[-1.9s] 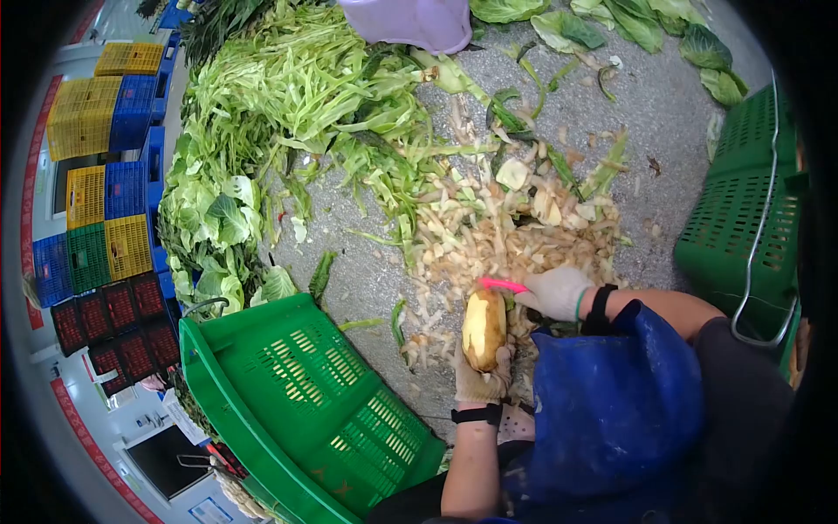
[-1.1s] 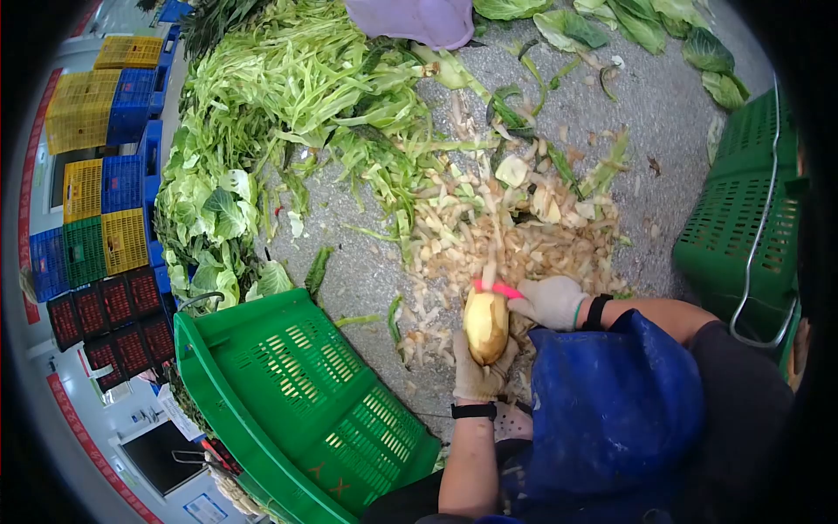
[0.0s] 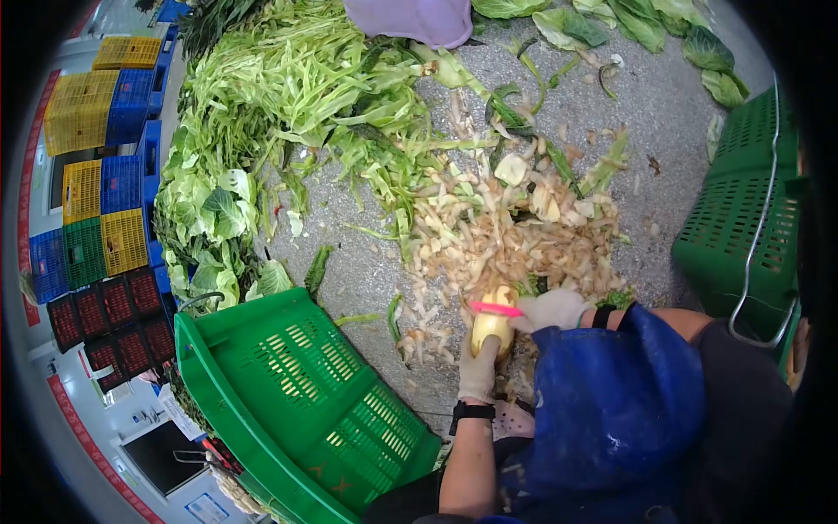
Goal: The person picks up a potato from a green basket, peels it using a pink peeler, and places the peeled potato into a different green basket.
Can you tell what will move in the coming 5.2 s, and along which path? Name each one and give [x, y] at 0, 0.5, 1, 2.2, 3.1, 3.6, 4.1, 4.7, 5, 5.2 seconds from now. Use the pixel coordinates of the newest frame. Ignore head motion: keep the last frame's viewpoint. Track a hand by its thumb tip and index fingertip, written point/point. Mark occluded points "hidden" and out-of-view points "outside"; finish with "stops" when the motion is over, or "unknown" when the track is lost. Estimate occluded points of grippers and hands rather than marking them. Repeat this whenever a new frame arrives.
pink peeler: [495, 309] [501, 302] [511, 283] [522, 281] [496, 288] [503, 288] [506, 289] [522, 271] [517, 283] [507, 259]
large potato: [494, 322] [494, 323] [495, 321] [501, 322] [472, 317] [497, 325] [491, 321] [497, 323] [498, 331] [502, 314]
left hand: [492, 337]/[481, 328] [485, 338]/[485, 327] [483, 338]/[486, 326] [512, 346]/[479, 319] [486, 332]/[469, 305] [499, 342]/[475, 320] [505, 344]/[482, 326] [485, 306]/[462, 298] [466, 335]/[484, 325] [480, 328]/[498, 317]
right hand: [520, 311]/[535, 304] [522, 312]/[538, 309] [522, 309]/[539, 306] [534, 303]/[549, 303] [508, 311]/[522, 311] [520, 304]/[533, 299] [528, 301]/[542, 298] [535, 292]/[546, 296] [529, 302]/[539, 304] [522, 279]/[530, 279]

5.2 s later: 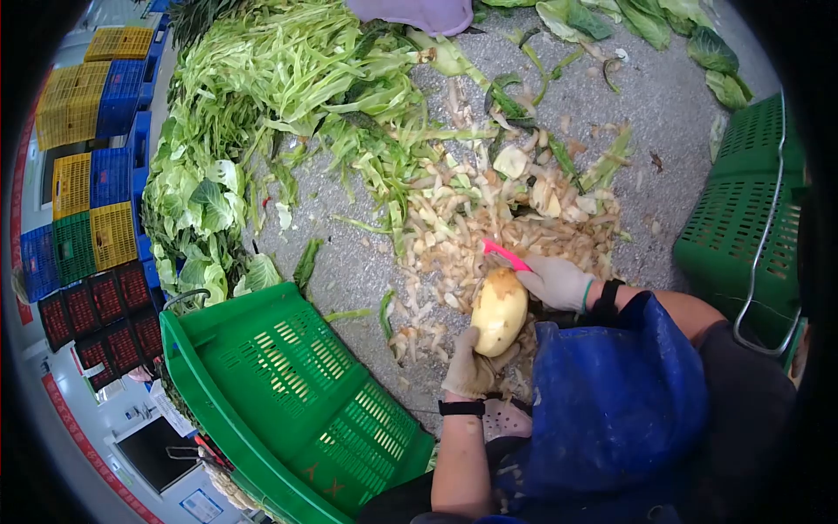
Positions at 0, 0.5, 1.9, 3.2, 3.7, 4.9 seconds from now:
pink peeler: [505, 255] [501, 276] [509, 270] [496, 270] [509, 260] [495, 266]
large potato: [499, 312] [492, 302] [487, 304] [475, 305] [480, 306] [475, 298]
left hand: [477, 326]/[495, 315] [489, 313]/[486, 300] [470, 316]/[484, 306] [443, 308]/[459, 303] [485, 318]/[449, 300] [486, 321]/[456, 286]
right hand: [521, 277]/[529, 276] [521, 295]/[538, 289] [523, 294]/[539, 290] [511, 291]/[528, 288] [521, 277]/[538, 278] [507, 287]/[523, 289]

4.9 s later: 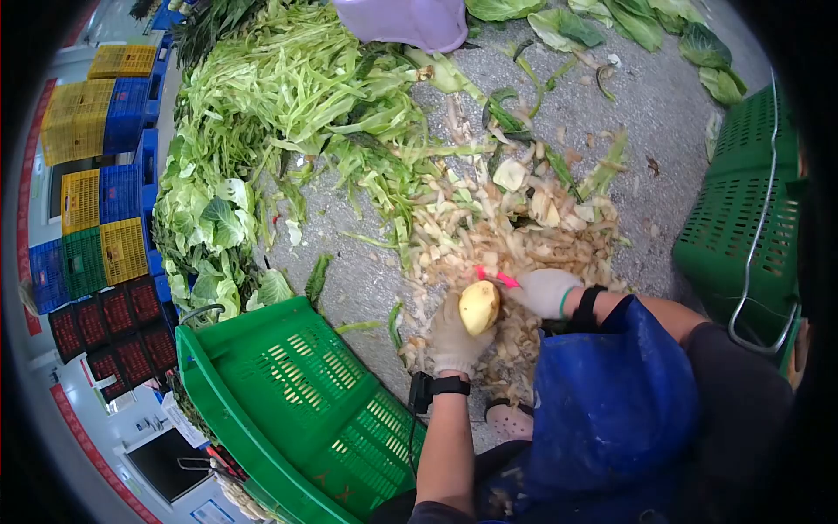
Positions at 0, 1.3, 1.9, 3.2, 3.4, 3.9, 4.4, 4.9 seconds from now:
pink peeler: [498, 276] [483, 297] [479, 306] [489, 279] [492, 284] [483, 281] [473, 296] [489, 280]
large potato: [479, 308] [474, 307] [475, 320] [473, 320] [475, 322] [474, 320] [475, 327] [476, 316]
left hand: [491, 329]/[460, 297] [497, 319]/[469, 296] [487, 329]/[485, 307] [478, 332]/[465, 312] [483, 333]/[459, 317] [487, 331]/[445, 313] stops
right hand: [510, 296]/[526, 297] [504, 308]/[516, 299] [501, 311]/[514, 302] [493, 299]/[511, 307] [500, 299]/[517, 306] [493, 302]/[508, 304] [496, 309]/[509, 305] [501, 299]/[517, 296]

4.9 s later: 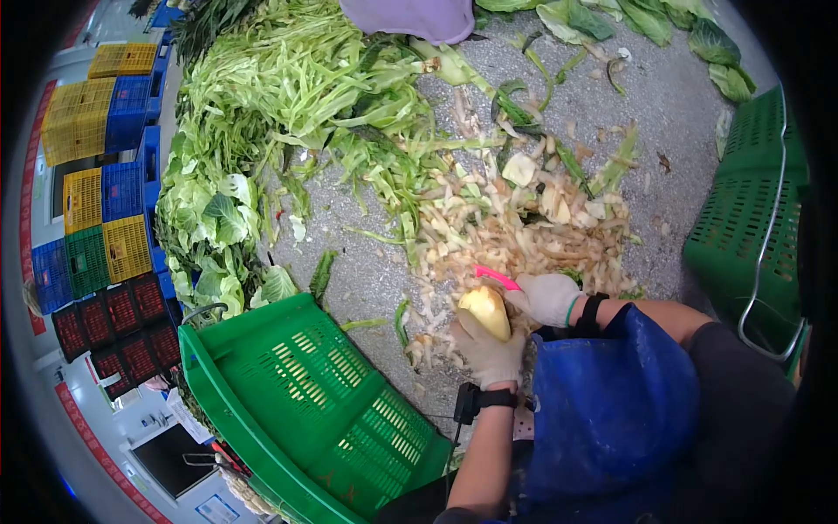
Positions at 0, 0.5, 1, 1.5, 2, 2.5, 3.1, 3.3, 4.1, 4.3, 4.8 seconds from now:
pink peeler: [498, 278] [485, 288] [488, 277] [483, 279] [483, 303] [499, 302] [491, 286] [505, 273] [543, 273] [558, 278] [603, 300]
large potato: [484, 314] [474, 311] [477, 321] [468, 314] [474, 313] [492, 328] [485, 324] [490, 326] [497, 325] [510, 330] [406, 469]
left hand: [511, 331]/[456, 309] [492, 328]/[452, 300] [485, 344]/[470, 308] [489, 330]/[453, 311] [493, 330]/[461, 307] [500, 347]/[475, 319] [495, 341]/[486, 309] [499, 345]/[493, 311] [506, 354]/[498, 309] [511, 360]/[512, 312] [359, 490]/[395, 438]
right hand: [510, 297]/[527, 294] [505, 302]/[521, 295] [501, 298]/[516, 294] [497, 304]/[514, 297] [501, 310]/[516, 303] [517, 316]/[535, 316] [510, 306]/[528, 303] [518, 297]/[533, 293] [557, 293]/[573, 291] [572, 312]/[583, 306] [621, 336]/[618, 324]

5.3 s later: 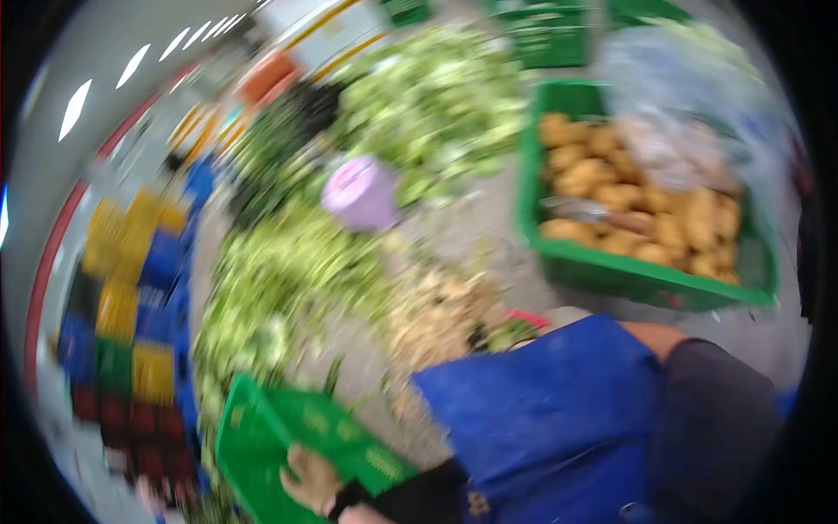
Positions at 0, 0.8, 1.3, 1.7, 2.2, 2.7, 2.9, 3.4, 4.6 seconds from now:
pink peeler: [526, 318] [716, 180] [698, 159] [641, 176] [588, 143] [577, 138] [572, 148] [567, 142] [408, 322]
small potato: hidden [579, 179] [579, 179] [579, 179] [579, 179] [579, 179] [572, 180] [572, 178] [442, 352]
left hand: [283, 464]/[293, 452] [351, 393]/[361, 382] [368, 372]/[369, 360] [348, 381]/[358, 366] [368, 404]/[375, 406] [399, 384]/[402, 388] [394, 379]/[403, 379] [390, 388]/[396, 385] [423, 355]/[433, 342]
right hand: [541, 336]/[547, 331] [722, 206]/[724, 205] [701, 180]/[700, 178] [654, 192]/[653, 192] [593, 164]/[593, 163] [579, 159]/[584, 164] [573, 168]/[581, 171] [570, 170]/[568, 162] [420, 334]/[426, 331]

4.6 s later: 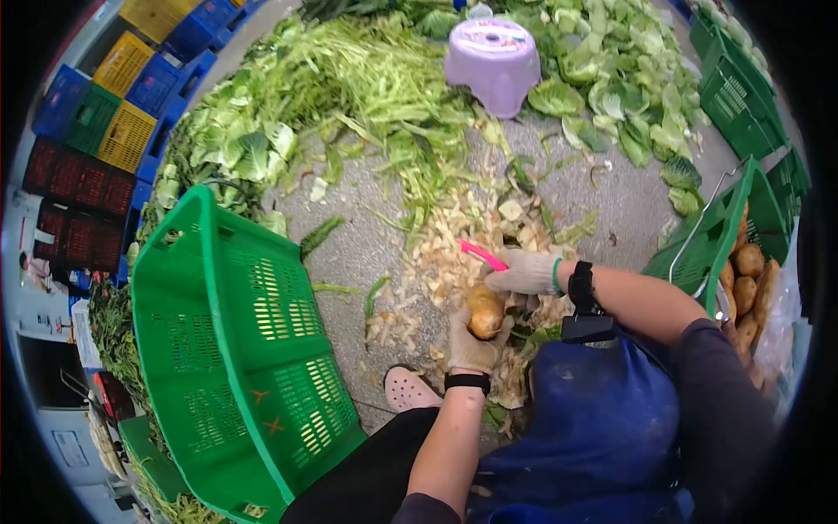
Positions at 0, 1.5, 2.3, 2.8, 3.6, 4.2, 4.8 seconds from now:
pink peeler: [483, 255] [464, 305] [452, 313] [453, 307] [446, 327] [448, 331] [442, 342]
small potato: [484, 312] [447, 338] [448, 347] stops
left hand: [467, 304]/[484, 294] [429, 331]/[452, 321] [428, 343]/[451, 331] [421, 346]/[445, 332] [466, 347]/[451, 334] [433, 358]/[447, 349] [426, 349]/[446, 341]
right hand: [493, 286]/[494, 281] [479, 315]/[483, 312] [467, 326]/[479, 319] [467, 315]/[476, 308] [464, 335]/[475, 331] [465, 342]/[476, 337] [460, 343]/[469, 334]

